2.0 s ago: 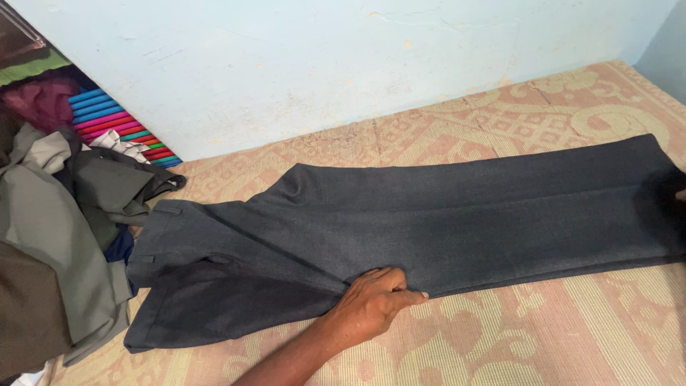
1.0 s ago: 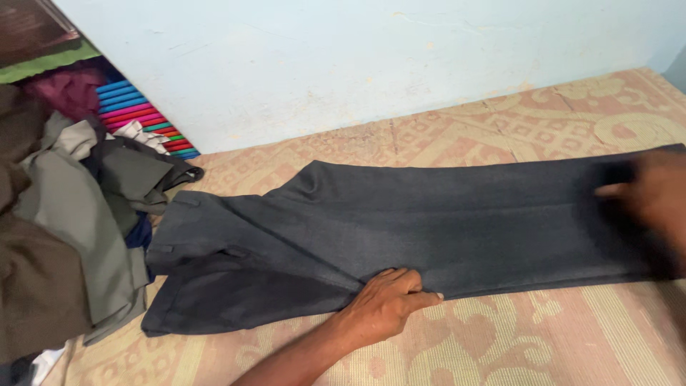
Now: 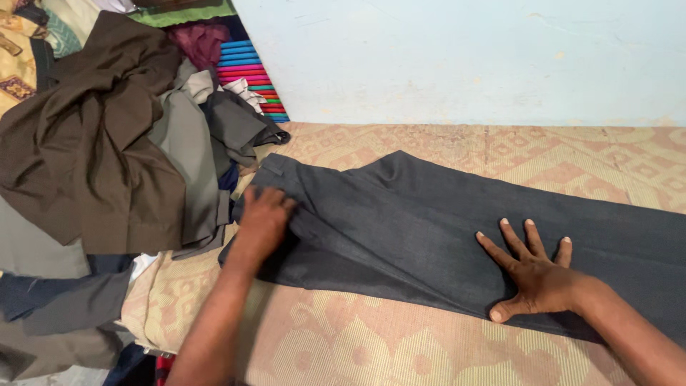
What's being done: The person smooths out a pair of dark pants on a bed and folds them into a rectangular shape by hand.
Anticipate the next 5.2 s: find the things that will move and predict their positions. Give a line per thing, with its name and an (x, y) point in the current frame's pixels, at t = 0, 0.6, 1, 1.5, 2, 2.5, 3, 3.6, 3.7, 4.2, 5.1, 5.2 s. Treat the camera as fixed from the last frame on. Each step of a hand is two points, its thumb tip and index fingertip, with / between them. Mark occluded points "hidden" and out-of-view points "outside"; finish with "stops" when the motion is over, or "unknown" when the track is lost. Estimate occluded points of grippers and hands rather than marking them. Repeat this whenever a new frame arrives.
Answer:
left hand: (284, 215)/(294, 205) (236, 246)/(248, 235) (229, 268)/(243, 254) (376, 181)/(385, 163) (392, 169)/(400, 159) (398, 160)/(401, 149) (414, 221)/(415, 186) (327, 193)/(311, 173) (327, 194)/(310, 174) (375, 271)/(383, 214) (386, 284)/(399, 232) (385, 285)/(398, 232)
right hand: (489, 323)/(481, 240) (490, 324)/(480, 240) (487, 325)/(479, 240) (384, 348)/(376, 290) (394, 315)/(390, 276) (394, 307)/(383, 267) (393, 323)/(403, 252) (398, 337)/(380, 272) (402, 339)/(381, 272) (458, 257)/(470, 204) (482, 191)/(489, 199) (497, 187)/(505, 193)

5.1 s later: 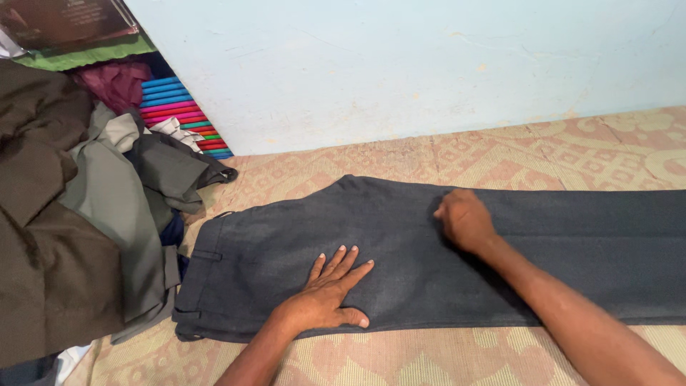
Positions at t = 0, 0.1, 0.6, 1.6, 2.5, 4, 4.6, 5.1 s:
left hand: (367, 326)/(369, 265) (366, 327)/(368, 265) (331, 312)/(324, 244) (371, 223)/(357, 195) (209, 271)/(197, 279) (232, 268)/(225, 262) (537, 359)/(552, 314) (627, 385)/(657, 340)
right hand: (439, 208)/(448, 214) (452, 202)/(460, 206) (394, 349)/(386, 271) outside/(357, 327) outside/(359, 327) (522, 308)/(531, 251) outside outside

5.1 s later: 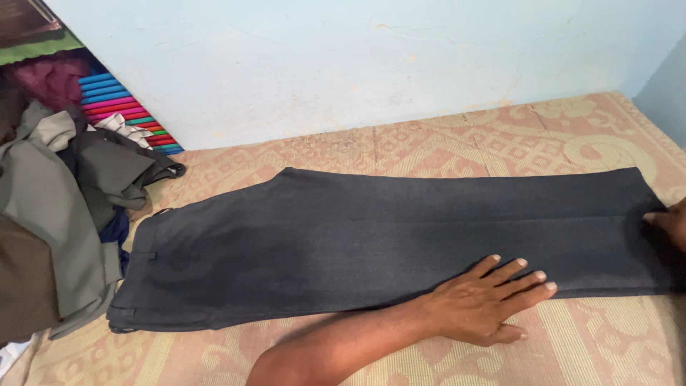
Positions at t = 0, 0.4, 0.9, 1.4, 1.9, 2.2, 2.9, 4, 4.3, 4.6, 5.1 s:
left hand: (526, 334)/(551, 292) (567, 342)/(595, 312) (567, 340)/(592, 315) (568, 336)/(590, 310) (552, 288)/(558, 279) (466, 253)/(459, 204) (396, 291)/(393, 242) (357, 323)/(359, 237) (360, 318)/(359, 236) (362, 306)/(359, 232) (353, 283)/(349, 226)

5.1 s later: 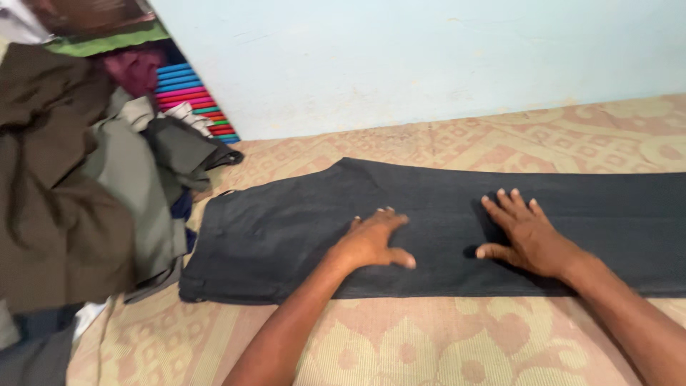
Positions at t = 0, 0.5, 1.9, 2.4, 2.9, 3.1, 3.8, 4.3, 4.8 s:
dark gray pants: (442, 233) (442, 233) (442, 233) (442, 233) (426, 228) (426, 229) (429, 228) (468, 235) (481, 236)
left hand: (411, 270)/(405, 215) (382, 273)/(374, 208) (386, 277)/(377, 208) (317, 226)/(299, 195) (208, 237)/(192, 245) (212, 241)/(202, 243) (247, 224)/(228, 217) (455, 220)/(443, 221) (337, 197)/(329, 204)
right hand: (479, 254)/(486, 198) (515, 224)/(528, 184) (600, 207)/(624, 185) unknown

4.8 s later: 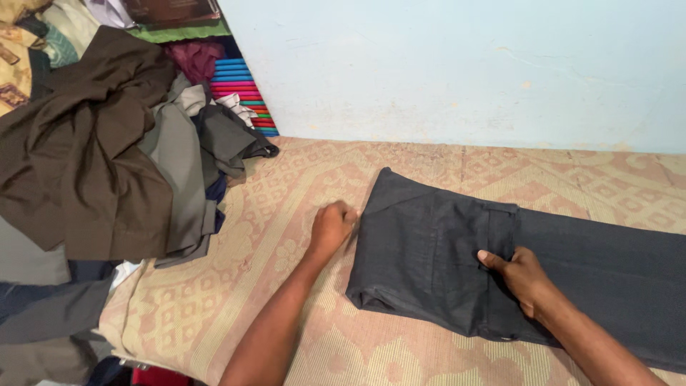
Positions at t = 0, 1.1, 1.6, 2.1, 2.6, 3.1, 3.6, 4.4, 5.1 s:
dark gray pants: (504, 270) (472, 268) (475, 275) (490, 273) (441, 263) (455, 264) (460, 264) (468, 269) (471, 270)
left hand: (362, 208)/(354, 213) (326, 218)/(313, 220) (329, 234)/(314, 235) (360, 229)/(345, 227) (313, 227)/(303, 226) (337, 232)/(319, 225) (344, 235)/(326, 223) (349, 227)/(335, 228) (347, 227)/(332, 227)
right hand: (481, 251)/(488, 259) (459, 263)/(472, 248) (479, 264)/(485, 254) (553, 271)/(568, 280) (481, 254)/(503, 266) (544, 264)/(571, 281) (564, 263)/(589, 285) (600, 266)/(614, 286) (601, 271)/(620, 294)

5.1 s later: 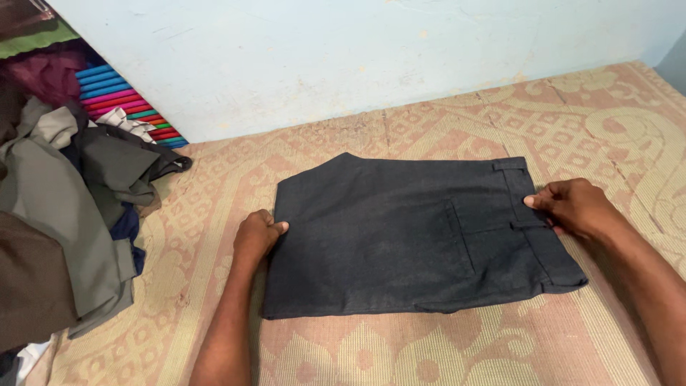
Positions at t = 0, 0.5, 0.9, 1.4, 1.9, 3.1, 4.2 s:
dark gray pants: (413, 236) (408, 236) (420, 237) (420, 238) (420, 238) (420, 238) (432, 241)
left hand: (286, 226)/(271, 230) (287, 225)/(268, 222) (350, 247)/(334, 206) (342, 229)/(328, 197) (342, 227)/(325, 193) (323, 213)/(310, 188) (306, 241)/(297, 216)
right hand: (524, 201)/(543, 218) (523, 205)/(542, 221) (517, 219)/(555, 171) (472, 253)/(476, 190) (478, 254)/(483, 192) (383, 285)/(370, 212) (359, 374)/(351, 279)

